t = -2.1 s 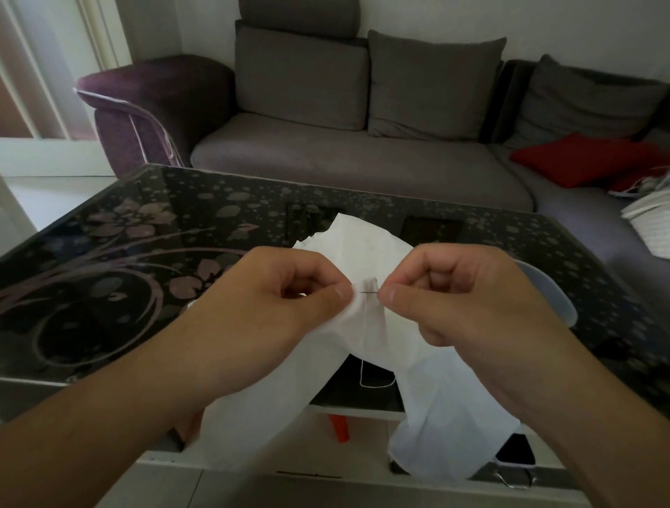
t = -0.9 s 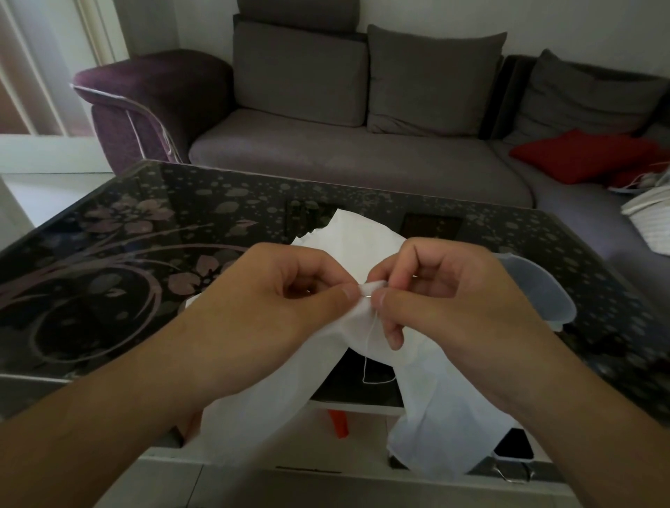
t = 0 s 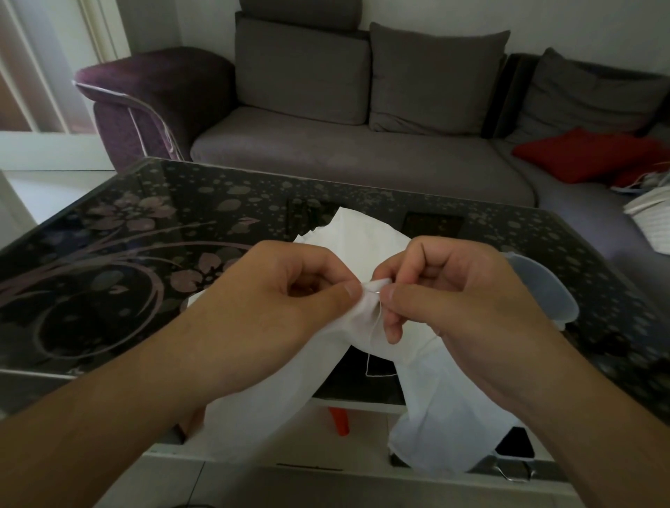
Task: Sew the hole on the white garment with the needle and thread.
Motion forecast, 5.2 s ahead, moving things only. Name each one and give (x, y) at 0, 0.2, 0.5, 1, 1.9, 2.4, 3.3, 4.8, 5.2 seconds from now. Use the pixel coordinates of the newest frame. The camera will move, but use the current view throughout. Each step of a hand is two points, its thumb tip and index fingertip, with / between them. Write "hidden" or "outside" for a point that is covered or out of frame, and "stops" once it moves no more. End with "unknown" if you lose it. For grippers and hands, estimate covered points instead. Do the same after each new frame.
white garment: (363, 326) (363, 326) (364, 326) (365, 327) (362, 327) (361, 328) (361, 332) (355, 336) (363, 330)
left hand: (359, 286)/(371, 303) (360, 287)/(371, 302) (361, 285)/(372, 302) (364, 288)/(374, 305) (360, 287)/(369, 300) (359, 288)/(368, 303) (367, 300)/(379, 316) (365, 289)/(377, 309) (364, 293)/(376, 318)
right hand: (381, 304)/(388, 304) (382, 305)/(390, 305) (384, 306)/(390, 305) (380, 299)/(389, 300) (383, 297)/(390, 298) (384, 299)/(388, 300) (367, 311)/(377, 307) (351, 313)/(343, 278) (374, 286)/(371, 284)

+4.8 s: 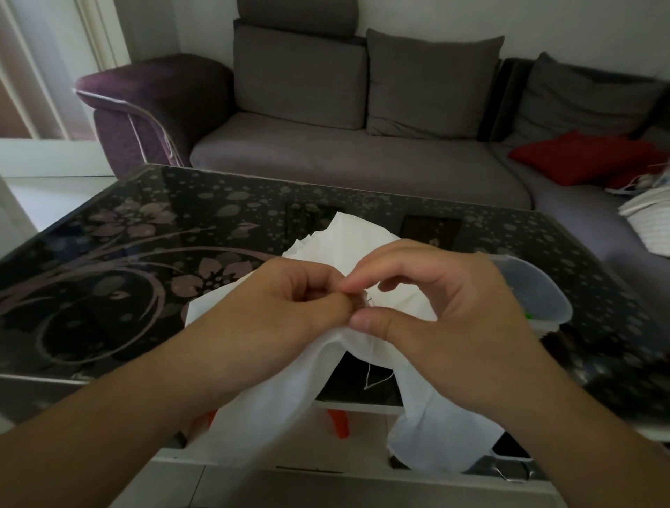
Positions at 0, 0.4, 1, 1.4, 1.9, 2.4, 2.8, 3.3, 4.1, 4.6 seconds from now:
sewing needle with white thread: (362, 297) (368, 289) (447, 216) hidden hidden hidden hidden hidden hidden (428, 264)
left hand: (363, 293)/(375, 312) (362, 296)/(374, 320) (350, 287)/(360, 309) (349, 291)/(360, 311) (360, 286)/(372, 281) (357, 291)/(365, 304) stops
right hand: (350, 316)/(342, 282) (372, 290)/(369, 288) (431, 237)/(433, 248) (359, 298)/(370, 292) (384, 270)/(389, 280) (410, 264)/(412, 242) (377, 289)/(380, 301) (356, 295)/(358, 295) (357, 294)/(355, 295) (394, 275)/(392, 259)

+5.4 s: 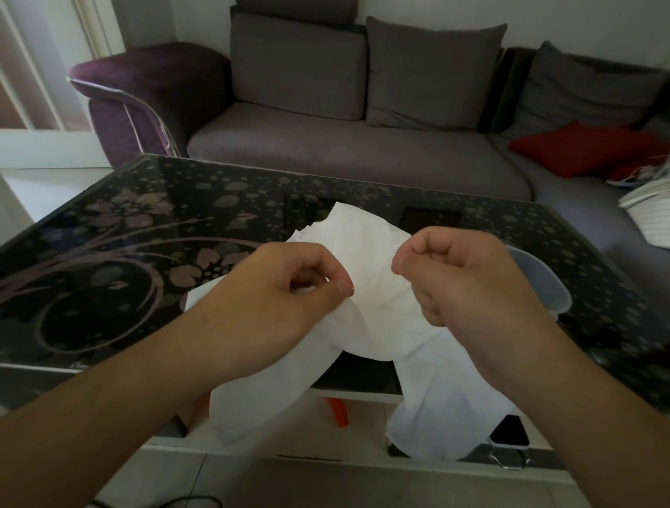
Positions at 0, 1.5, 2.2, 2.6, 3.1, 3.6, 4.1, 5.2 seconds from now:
sewing needle with white thread: hidden (395, 269) hidden hidden (365, 275) (370, 281) (368, 269) (369, 272)
left hand: (349, 282)/(359, 292) (343, 281)/(361, 277) (345, 278)/(366, 289) (341, 275)/(359, 284) (344, 273)/(362, 282) (356, 279)/(369, 288) (351, 275)/(367, 286) (347, 276)/(357, 289)
right hand: (393, 255)/(386, 267) (366, 274)/(359, 288) (365, 274)/(375, 285) (398, 245)/(365, 249) (372, 274)/(371, 280) (358, 278)/(368, 281) (359, 273)/(361, 277) (372, 272)/(372, 278)

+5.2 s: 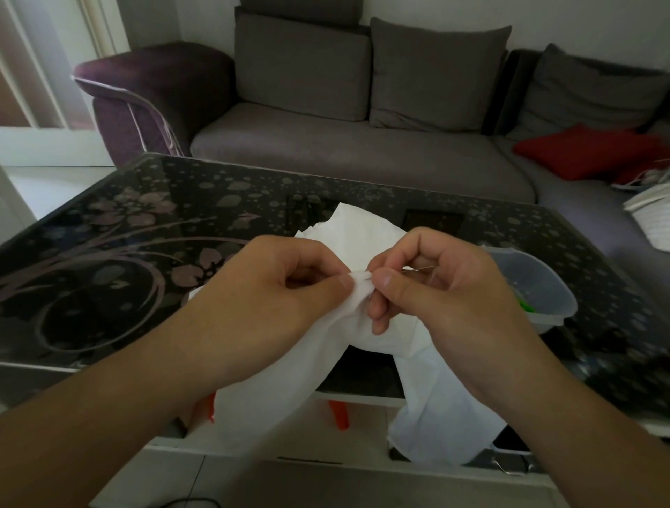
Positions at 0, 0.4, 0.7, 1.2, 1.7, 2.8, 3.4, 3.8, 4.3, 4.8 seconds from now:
left hand: (352, 279)/(363, 293) (348, 278)/(362, 295) (350, 278)/(362, 295) (355, 278)/(368, 290) (354, 277)/(362, 294) (362, 285)/(372, 293) (363, 281)/(376, 294) (360, 279)/(369, 297) (356, 283)/(364, 301) (365, 285)/(375, 298)
right hand: (378, 276)/(378, 281) (378, 278)/(380, 285) (375, 276)/(378, 283) (369, 269)/(379, 273) (377, 275)/(376, 281) (376, 285)/(367, 295) (378, 286)/(371, 301) (379, 285)/(373, 296) (370, 287)/(373, 297) (377, 288)/(373, 301)

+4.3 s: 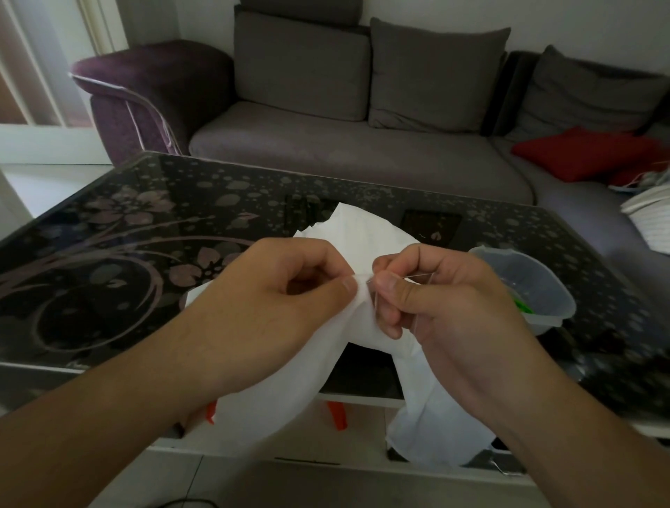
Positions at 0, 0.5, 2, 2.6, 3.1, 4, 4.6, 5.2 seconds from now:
sewing needle with white thread: (375, 279) (377, 278) (371, 273) (359, 287) (369, 279) (401, 246) hidden hidden
left hand: (357, 282)/(366, 300) (366, 284)/(377, 297) (363, 276)/(382, 296) (370, 295)/(380, 302) (363, 293)/(372, 309) (356, 285)/(363, 312) (378, 285)/(394, 264) (363, 283)/(370, 297)
right hand: (371, 286)/(374, 296) (379, 287)/(374, 300) (384, 267)/(374, 278) (358, 291)/(349, 279) (373, 281)/(374, 276) (408, 243)/(400, 255) (384, 272)/(394, 286) (417, 262)/(410, 236)

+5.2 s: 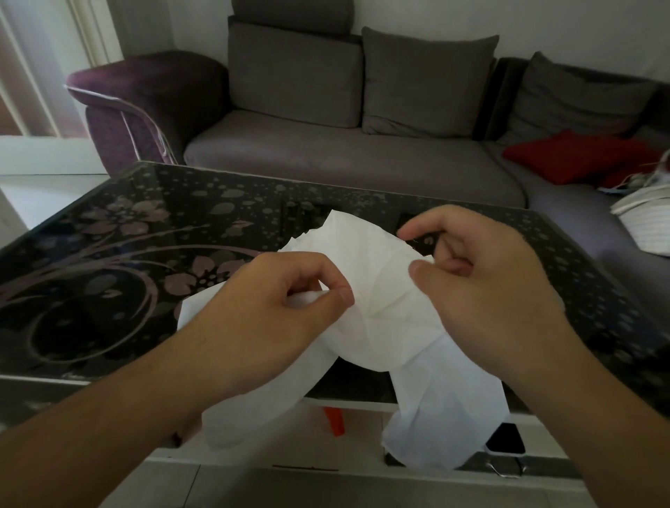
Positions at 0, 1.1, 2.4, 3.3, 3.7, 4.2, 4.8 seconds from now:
sewing needle with white thread: hidden hidden hidden hidden (398, 282) (401, 267) (404, 268)
left hand: (352, 290)/(359, 303) (352, 293)/(358, 306) (354, 295)/(362, 306) (337, 292)/(365, 284) (339, 296)/(361, 279) (345, 292)/(341, 299) (347, 293)/(344, 305)
right hand: (404, 268)/(397, 243) (368, 287)/(358, 272) (366, 294)/(368, 306) (393, 258)/(378, 243) (362, 279)/(359, 295) (367, 264)/(366, 279) (367, 264)/(366, 281)

